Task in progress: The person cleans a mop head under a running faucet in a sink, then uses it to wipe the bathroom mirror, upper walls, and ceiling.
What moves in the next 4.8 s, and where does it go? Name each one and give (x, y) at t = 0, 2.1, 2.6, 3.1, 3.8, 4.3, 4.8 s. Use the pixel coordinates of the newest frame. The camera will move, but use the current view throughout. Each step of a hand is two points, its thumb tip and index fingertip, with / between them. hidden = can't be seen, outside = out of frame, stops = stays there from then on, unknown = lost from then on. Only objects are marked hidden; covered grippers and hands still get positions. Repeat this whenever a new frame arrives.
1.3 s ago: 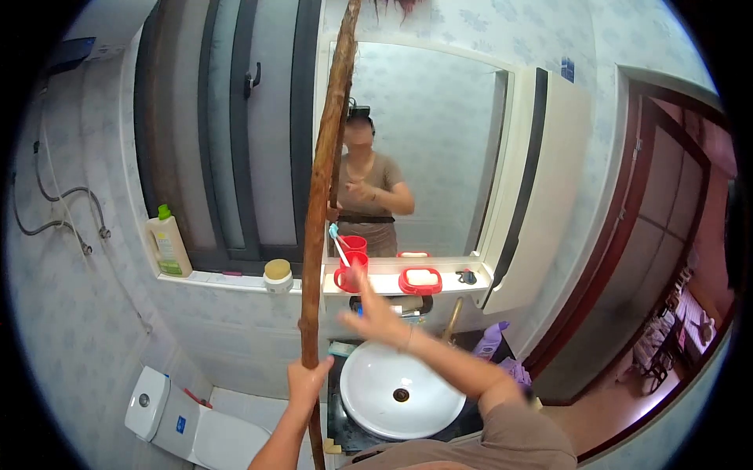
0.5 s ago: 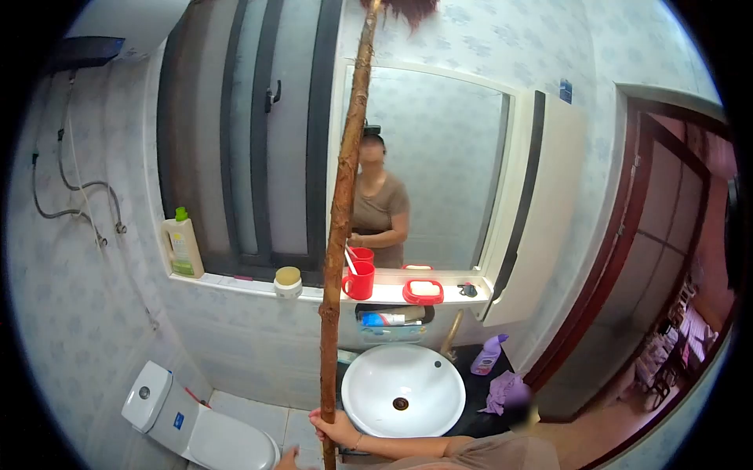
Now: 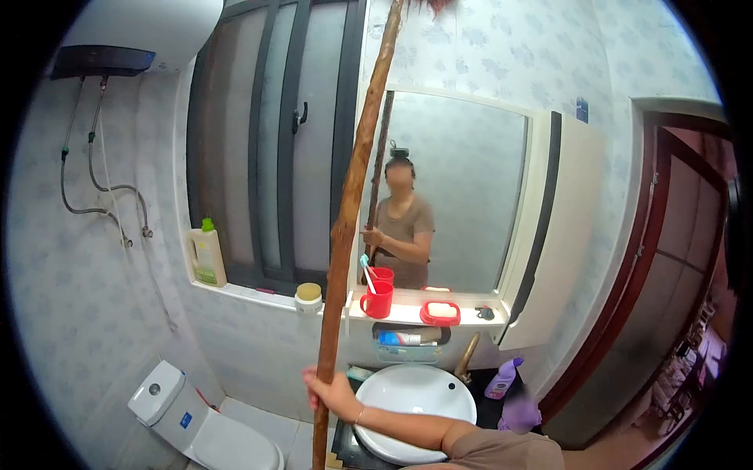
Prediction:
mop with long wooden handle: (349, 206) (380, 183) (355, 177) (353, 208) (355, 209) (363, 215) (369, 220)
left hand: outside/(326, 463) (325, 466)/(320, 468) (325, 463)/(320, 467) outside outside unknown
right hand: (307, 362)/(304, 362) (324, 285)/(325, 289) (306, 262)/(307, 268) (293, 298)/(299, 299) (301, 299)/(305, 304) unknown

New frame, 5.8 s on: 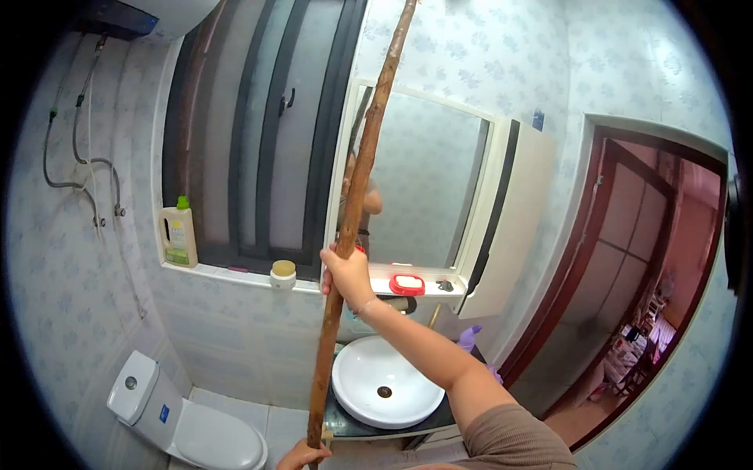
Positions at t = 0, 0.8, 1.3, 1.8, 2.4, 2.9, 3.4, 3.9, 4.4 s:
mop with long wooden handle: (361, 174) (368, 195) (369, 185) (360, 180) (402, 73) (421, 66) (387, 174) (398, 177) (474, 110)
left hand: (330, 453)/(326, 453) outside (334, 461)/(328, 462) (332, 461)/(329, 465) (361, 281)/(366, 300) (376, 262)/(379, 282) (324, 430)/(314, 437) (336, 447)/(327, 457) (421, 309)/(411, 309)
right hand: (324, 252)/(326, 251) (327, 297)/(332, 293) (331, 269)/(334, 272) (320, 277)/(319, 270) (387, 58)/(384, 70) (401, 74)/(399, 81) (334, 290)/(341, 279) (341, 322)/(346, 314) (455, 122)/(453, 128)

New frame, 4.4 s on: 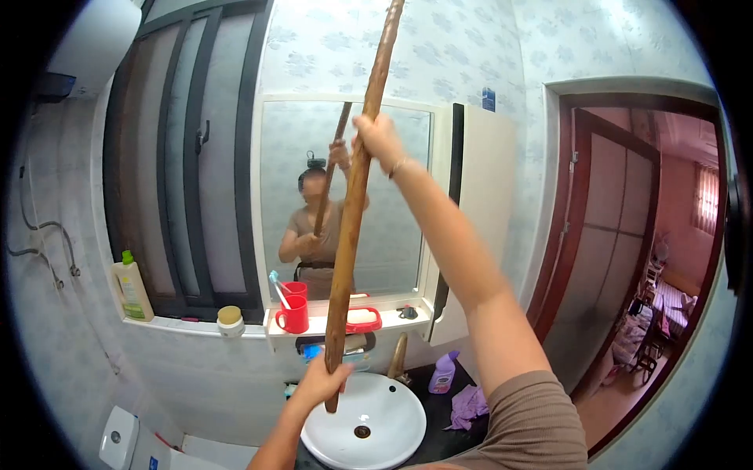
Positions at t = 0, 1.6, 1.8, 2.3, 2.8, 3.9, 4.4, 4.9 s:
mop with long wooden handle: (374, 94) (328, 204) (337, 156) (399, 94) (426, 74) (330, 293) (341, 251) (349, 218)
left hand: (351, 364)/(341, 363) outside (302, 435)/(295, 438) (371, 314)/(362, 317) (385, 274)/(377, 275) outside unknown
right hand: (355, 117)/(357, 126) (263, 340)/(273, 327) (291, 260)/(299, 251) (385, 104)/(385, 109) (415, 80)/(416, 85) (245, 376)/(253, 367) unknown

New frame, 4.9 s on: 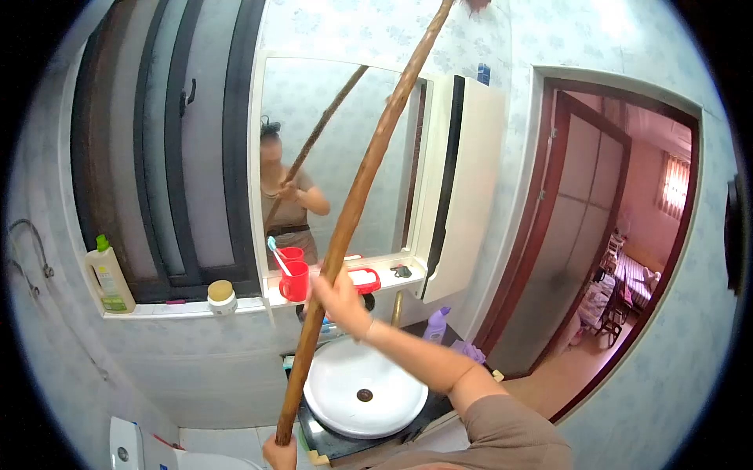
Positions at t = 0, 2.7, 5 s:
mop with long wooden handle: (365, 179) (194, 142) (236, 163)
left hand: (289, 435)/(284, 440) (255, 443)/(251, 452) outside/(272, 469)
right hand: (314, 273)/(319, 270) (167, 252)/(180, 242) (198, 326)/(197, 291)

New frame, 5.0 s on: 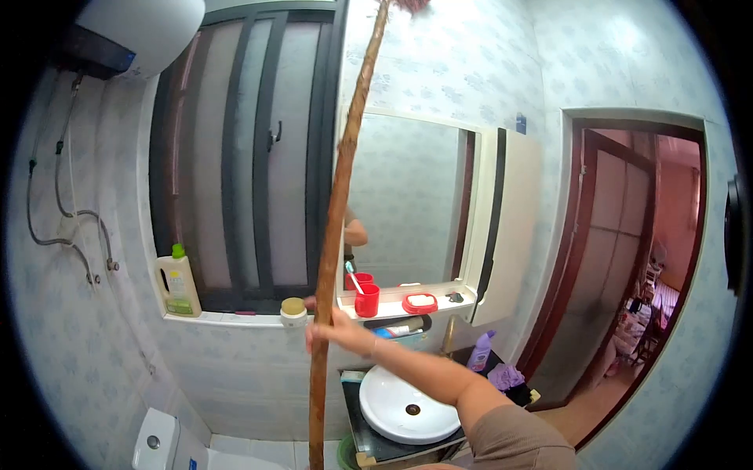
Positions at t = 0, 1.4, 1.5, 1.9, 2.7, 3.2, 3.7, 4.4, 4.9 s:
mop with long wooden handle: (339, 197) (531, 156) (531, 153) (542, 139) (625, 161) (650, 164) (604, 162) (545, 164) (531, 242)
left hand: (331, 468)/(324, 463) (507, 284)/(501, 291) (507, 281)/(504, 286) (520, 275)/(517, 269) (579, 301)/(577, 297) (595, 288)/(592, 281) (546, 295)/(545, 288) (517, 306)/(515, 304) (444, 428)/(442, 427)
right hand: (315, 312)/(310, 289) (512, 186)/(514, 192) (515, 185)/(517, 190) (526, 167)/(529, 169) (608, 191)/(609, 195) (634, 178)/(636, 182) (586, 185)/(587, 188) (531, 185)/(534, 188) (484, 322)/(490, 318)

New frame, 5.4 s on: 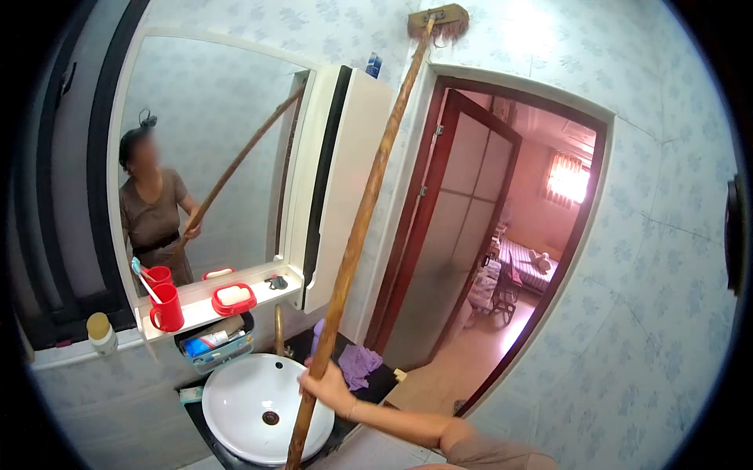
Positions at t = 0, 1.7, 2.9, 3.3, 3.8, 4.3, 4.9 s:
mop with long wooden handle: (368, 200) (441, 159) (478, 204) (552, 113) (516, 204) (553, 177) (597, 141)
left hand: outside/(297, 469) (338, 405)/(337, 401) (341, 442)/(339, 437) (465, 310)/(454, 300) (365, 426)/(361, 416) unknown
right hand: (299, 372)/(307, 362) (387, 267)/(388, 258) (378, 367)/(384, 353) (519, 135)/(517, 142) (430, 323)/(436, 312) unknown

